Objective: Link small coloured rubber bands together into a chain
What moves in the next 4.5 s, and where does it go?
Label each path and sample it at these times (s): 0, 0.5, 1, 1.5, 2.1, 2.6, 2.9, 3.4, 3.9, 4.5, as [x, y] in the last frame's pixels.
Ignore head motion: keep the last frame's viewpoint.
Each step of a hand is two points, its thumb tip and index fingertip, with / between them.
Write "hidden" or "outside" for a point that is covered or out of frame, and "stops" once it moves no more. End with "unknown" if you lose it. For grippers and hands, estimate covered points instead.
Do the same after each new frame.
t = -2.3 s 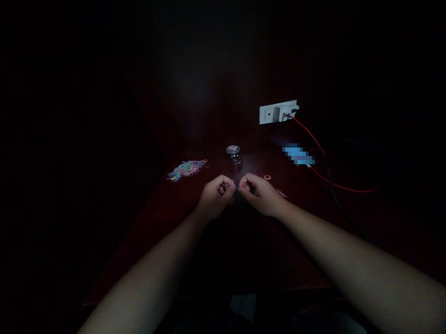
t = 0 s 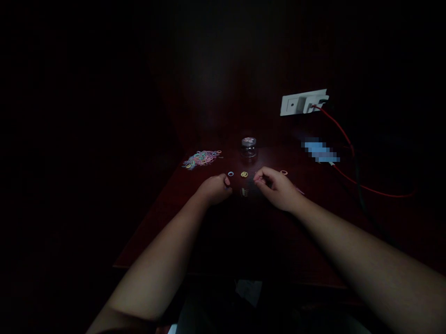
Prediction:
purple paper clip: hidden hidden hidden hidden hidden hidden hidden [206, 164] [246, 170] [253, 181]
left hand: [232, 191]/[229, 187] [214, 173]/[212, 171] [215, 168]/[209, 165] [205, 168]/[205, 168] [205, 166]/[203, 166] [203, 165]/[204, 164] [203, 165]/[203, 164] [204, 165]/[203, 166] [242, 173]/[242, 173] [252, 185]/[254, 185]
right hand: [256, 182]/[255, 185] [258, 181]/[254, 183] [258, 181]/[254, 183] [257, 181]/[253, 182] [256, 181]/[253, 183] [256, 182]/[253, 184] [255, 182]/[253, 185] [279, 162]/[273, 163] [256, 179]/[255, 171] [252, 183]/[253, 182]

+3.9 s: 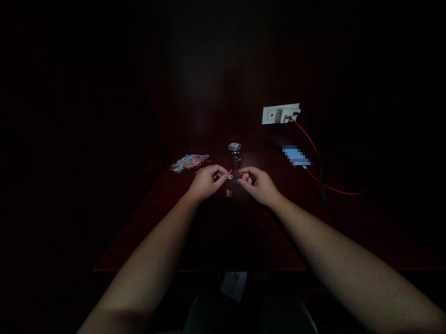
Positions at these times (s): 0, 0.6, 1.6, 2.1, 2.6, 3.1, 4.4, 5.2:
purple paper clip: [231, 173] [236, 183] stops
left hand: [227, 176]/[227, 175] [235, 186]/[237, 186] [233, 182]/[234, 182] stops
right hand: [238, 180]/[238, 174] [235, 184]/[236, 184] [242, 181]/[240, 180] [241, 183]/[241, 184] stops

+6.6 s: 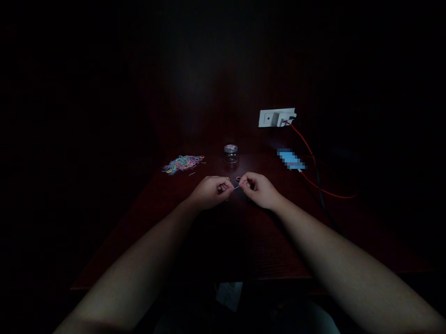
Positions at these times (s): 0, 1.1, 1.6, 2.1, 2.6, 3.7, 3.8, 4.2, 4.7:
purple paper clip: [236, 187] [255, 182] [252, 187] [244, 190] [253, 190] [250, 196] stops
left hand: [230, 191]/[233, 190] [229, 190]/[232, 190] [230, 190]/[233, 191] [241, 192]/[243, 187] [237, 193]/[239, 191] [238, 208]/[246, 199] stops
right hand: [240, 186]/[241, 187] [258, 182]/[260, 183] [254, 188]/[256, 189] [248, 187]/[252, 191] [254, 191]/[257, 192] [256, 199]/[254, 197] [255, 200]/[253, 197] stops

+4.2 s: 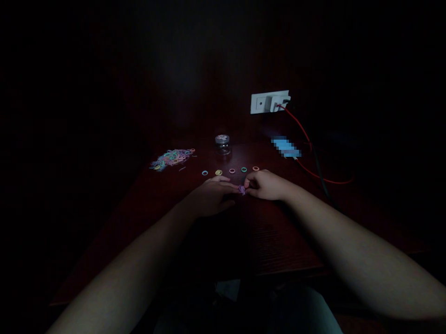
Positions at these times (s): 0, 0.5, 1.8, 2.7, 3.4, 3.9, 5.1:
purple paper clip: hidden hidden [199, 158] [237, 174] [238, 177] stops
left hand: [232, 203]/[242, 192] [232, 203]/[242, 194] [195, 158]/[195, 160] [231, 174]/[229, 175] [233, 179]/[233, 180] [234, 180]/[233, 177] [233, 180]/[235, 181]
right hand: [248, 191]/[247, 189] [248, 191]/[246, 190] [257, 162]/[258, 166] [242, 176]/[242, 178] [242, 176]/[241, 178] [242, 177]/[241, 179] [241, 180]/[240, 181]

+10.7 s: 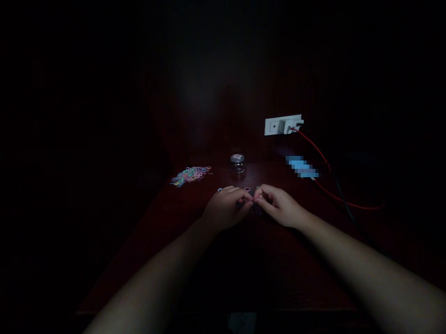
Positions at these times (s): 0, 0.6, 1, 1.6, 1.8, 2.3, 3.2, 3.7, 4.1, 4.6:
purple paper clip: [254, 200] [253, 198] [252, 199] [252, 198] [253, 199] [259, 203] [255, 205] [257, 210] [257, 208] hidden
left hand: [251, 204]/[251, 203] [248, 202]/[248, 203] [247, 201]/[248, 202] [247, 201]/[247, 201] [247, 201]/[246, 202] [245, 210]/[249, 208] [248, 220]/[256, 216] [249, 222]/[260, 216] [249, 222]/[259, 215] [233, 195]/[235, 196]
right hand: [255, 200]/[256, 202] [257, 199]/[258, 201] [257, 197]/[258, 200] [258, 197]/[259, 199] [259, 197]/[259, 199] [260, 201]/[260, 204] [258, 201]/[255, 203] [261, 209]/[256, 208] [262, 208]/[256, 207] [263, 203]/[259, 203]

